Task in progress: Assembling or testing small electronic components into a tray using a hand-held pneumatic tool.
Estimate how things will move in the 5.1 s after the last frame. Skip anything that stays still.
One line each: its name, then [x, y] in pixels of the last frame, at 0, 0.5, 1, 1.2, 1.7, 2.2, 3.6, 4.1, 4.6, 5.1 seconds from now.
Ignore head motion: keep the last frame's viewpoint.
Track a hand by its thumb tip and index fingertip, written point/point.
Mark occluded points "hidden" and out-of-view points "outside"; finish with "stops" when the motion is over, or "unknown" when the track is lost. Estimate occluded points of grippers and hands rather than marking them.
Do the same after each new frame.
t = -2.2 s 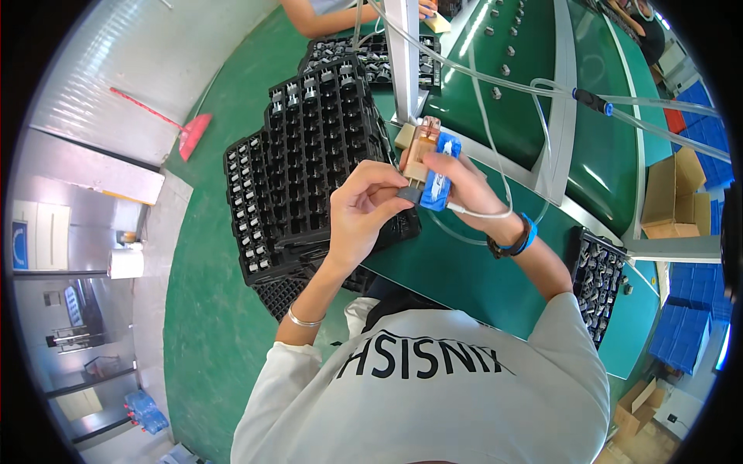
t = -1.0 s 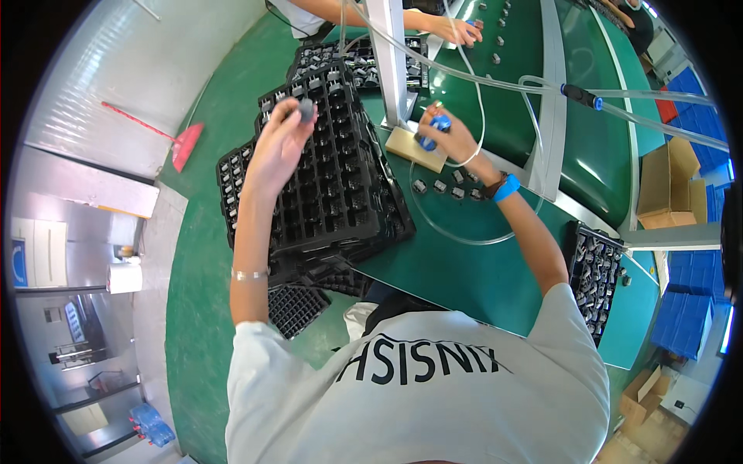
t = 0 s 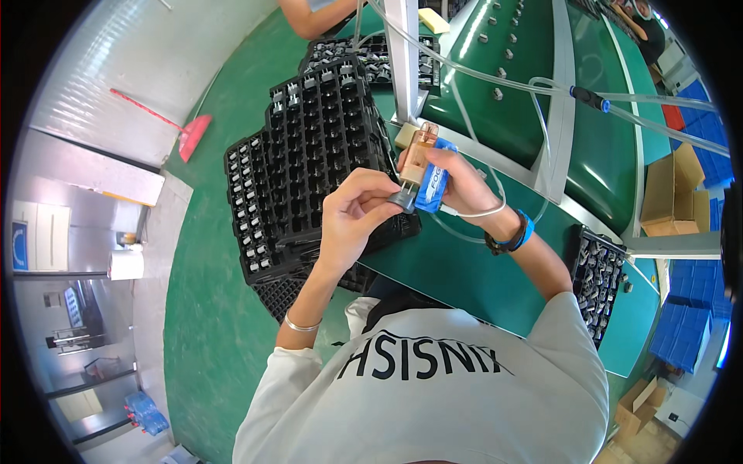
blue and copper pneumatic tool: [427, 169] [439, 147] [436, 135] [433, 135] [503, 94] [429, 156] [433, 136] [434, 133] [498, 90] [431, 157]
small grey plug adapter: [403, 200] [415, 163] hidden hidden hidden [509, 62] [509, 62] [509, 62] hidden hidden
small grey plug adapter: [277, 108] [277, 108] [277, 108] [274, 108] [318, 148] [409, 192] hidden hidden hidden [493, 91]
small grey plug adapter: [294, 101] [294, 101] [294, 101] [294, 101] [294, 101] [294, 101] [289, 92] [343, 162] [390, 244] [402, 200]
left hand: [398, 209]/[396, 189] [359, 166]/[353, 144] [278, 115]/[277, 104] [275, 110]/[272, 104] [312, 150]/[313, 135] [403, 201]/[401, 180] [289, 98]/[285, 93] [329, 162]/[336, 152] [378, 249]/[381, 228] [398, 211]/[393, 189]
right hand: [426, 150]/[401, 159] [432, 141]/[425, 135] [425, 154]/[434, 120] [421, 151]/[430, 122] [494, 92]/[502, 80] [431, 139]/[406, 139] [420, 156]/[431, 122] [425, 146]/[432, 126] [487, 93]/[499, 78] [435, 142]/[412, 137]

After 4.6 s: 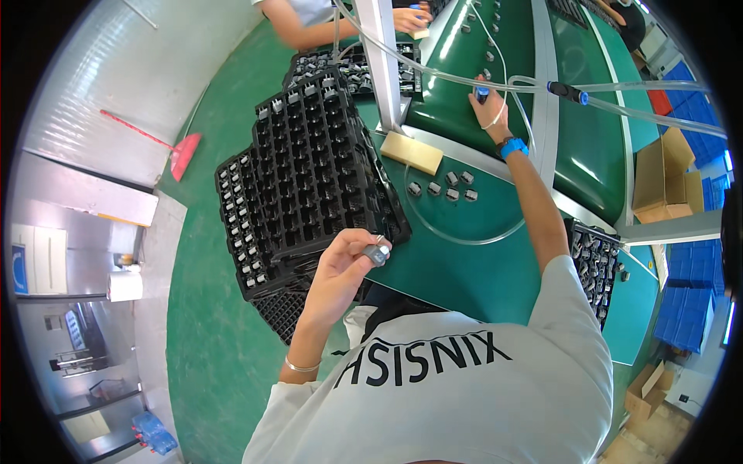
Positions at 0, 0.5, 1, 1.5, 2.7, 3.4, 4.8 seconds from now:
blue and copper pneumatic tool: [481, 90] [415, 164] [419, 185] [419, 140] [454, 108] [434, 151] [484, 92]
small grey plug adapter: [377, 253] [386, 209] [393, 218] hidden hidden [477, 92] [477, 92]
small grey plug adapter: [330, 92] [330, 92] [330, 92] [323, 95] [366, 195] [410, 166] hidden
small grey plug adapter: [330, 81] [330, 81] [330, 81] [330, 81] [330, 81] [330, 81] [345, 135]
left hand: [368, 258]/[370, 237] [385, 220]/[378, 198] [398, 223]/[383, 187] [324, 97]/[324, 89] [364, 207]/[353, 185] [388, 175]/[374, 145] [338, 136]/[339, 124]
right hand: [470, 94]/[481, 78] [417, 148]/[395, 145] [415, 172]/[396, 168] [413, 153]/[416, 132] [445, 107]/[445, 102] [432, 142]/[417, 137] [475, 92]/[483, 82]

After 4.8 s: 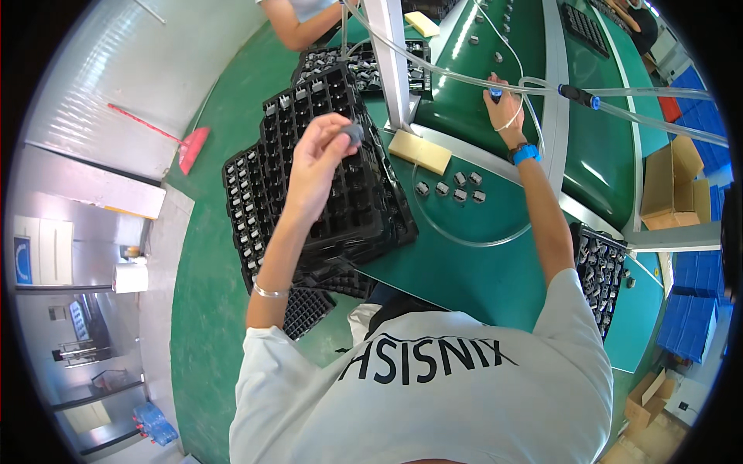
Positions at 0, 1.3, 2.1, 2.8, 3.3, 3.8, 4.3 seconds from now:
blue and copper pneumatic tool: [495, 92] [427, 140] [425, 139] [421, 141] stops
small grey plug adapter: [318, 86] [315, 88] [311, 83] hidden hidden hidden [440, 204]
left hand: [346, 134]/[347, 122] [318, 92]/[318, 83] [304, 82]/[308, 77] [447, 199]/[446, 198] [429, 170]/[416, 153] [427, 168]/[419, 158] [437, 211]/[435, 182]
right hand: [485, 92]/[494, 82] [418, 154]/[425, 128] [417, 153]/[426, 134] [444, 138]/[439, 121] [441, 168]/[422, 130] [440, 172]/[420, 137] [438, 160]/[428, 130]

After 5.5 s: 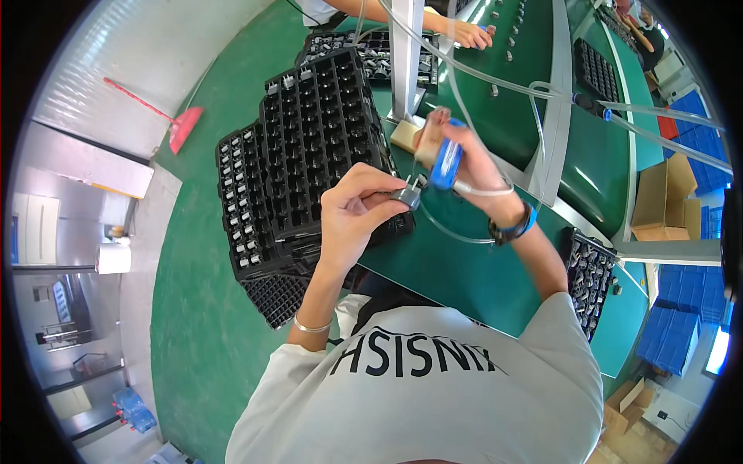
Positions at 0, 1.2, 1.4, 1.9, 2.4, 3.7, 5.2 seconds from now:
blue and copper pneumatic tool: [441, 150] [437, 133] [436, 133] [494, 94] [464, 122] [435, 135] [442, 160]
small grey plug adapter: [407, 196] hidden hidden hidden [502, 95] [502, 95] hidden
small grey plug adapter: [305, 74] [309, 70] [308, 69] [307, 65] [399, 175] hidden [510, 96]
small grey plug adapter: [289, 81] [289, 81] [289, 81] [289, 81] [289, 81] [290, 78] [420, 189]
left hand: [404, 206]/[402, 182] [307, 79]/[310, 68] [305, 78]/[308, 67] [302, 64]/[306, 60] [389, 182]/[387, 159] [289, 84]/[289, 73] [412, 199]/[412, 167]
right hand: [452, 122]/[429, 123] [423, 153]/[437, 119] [423, 157]/[437, 119] [483, 94]/[491, 86] [462, 113]/[450, 108] [423, 159]/[436, 120] [446, 139]/[415, 146]

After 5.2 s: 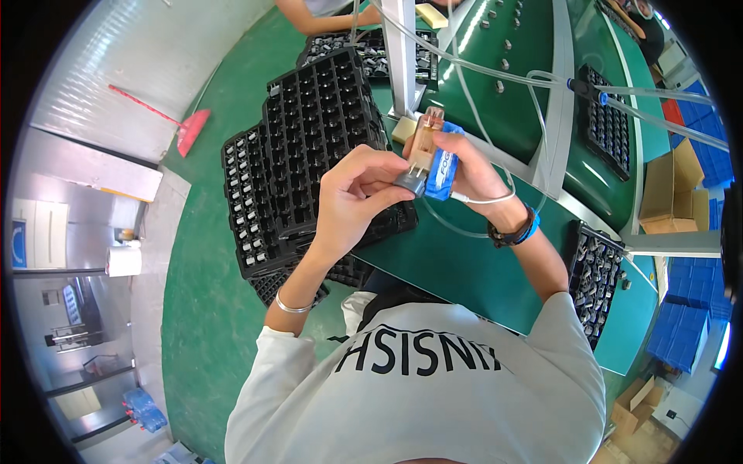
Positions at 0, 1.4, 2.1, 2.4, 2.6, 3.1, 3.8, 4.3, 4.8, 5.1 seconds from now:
blue and copper pneumatic tool: [435, 154] [435, 130] [496, 91] [504, 90] [456, 134] [455, 167] [435, 135] stops
empty black plastic tray: [323, 142] [323, 142] [323, 142] [323, 142] [323, 142] [323, 142] [323, 143] [191, 187] [195, 322] [255, 328]
black tray full of plugs: [604, 122] [604, 122] [604, 122] [604, 122] [604, 122] [604, 122] [604, 122] [604, 122] [601, 172] [601, 161]
small grey plug adapter: [411, 183] hidden hidden hidden [499, 87] [499, 87] hidden hidden hidden hidden
small grey plug adapter: [275, 89] [275, 89] [266, 89] [364, 134] [417, 170] [436, 201] hidden hidden hidden hidden
left hand: [405, 194]/[403, 162] [274, 99]/[275, 86] [263, 86]/[270, 79] [356, 150]/[352, 126] [406, 183]/[408, 158] [426, 207]/[426, 179] [364, 208]/[354, 192] [200, 272]/[186, 261] [217, 319]/[210, 320] [262, 317]/[257, 318]
right hand: [437, 133]/[408, 141] [423, 149]/[433, 115] [485, 90]/[493, 85] [488, 89]/[493, 85] [466, 111]/[445, 108] [455, 157]/[427, 155] [447, 132]/[442, 115] [484, 131]/[484, 120] [629, 184]/[636, 190] [625, 185]/[614, 195]

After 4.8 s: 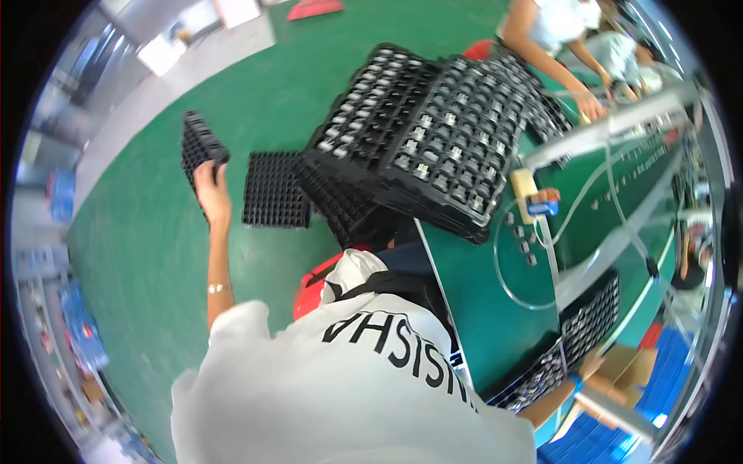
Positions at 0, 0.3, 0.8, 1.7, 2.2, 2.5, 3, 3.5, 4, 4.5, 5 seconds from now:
blue and copper pneumatic tool: [542, 204] [542, 204] [542, 204] [542, 204] [542, 204] [542, 204] [542, 204] [542, 204] [542, 204] [540, 201] [587, 211]
empty black plastic tray: [202, 151] [239, 205] [308, 172] hidden hidden hidden hidden hidden hidden hidden hidden
black tray full of plugs: [591, 319] [594, 314] [597, 323] [591, 330] [582, 362] [568, 369] [567, 278] [493, 142] [501, 142] stops
left hand: [223, 166]/[215, 161] [251, 202]/[246, 198] [340, 202]/[336, 192] [525, 299]/[521, 315] [592, 320]/[591, 332] [580, 349]/[584, 310] [528, 197]/[513, 143] [435, 92]/[432, 87] [472, 153]/[476, 139] [483, 210]/[491, 202] [483, 198]/[489, 192]
right hand: [598, 343]/[598, 352] [592, 342]/[578, 343] [599, 353]/[588, 354] [578, 367]/[584, 356] [567, 396]/[569, 382] [561, 418]/[559, 403] [583, 299]/[564, 280] [513, 174]/[508, 188] [552, 219]/[564, 207] [521, 209]/[540, 189] [580, 201]/[586, 204]

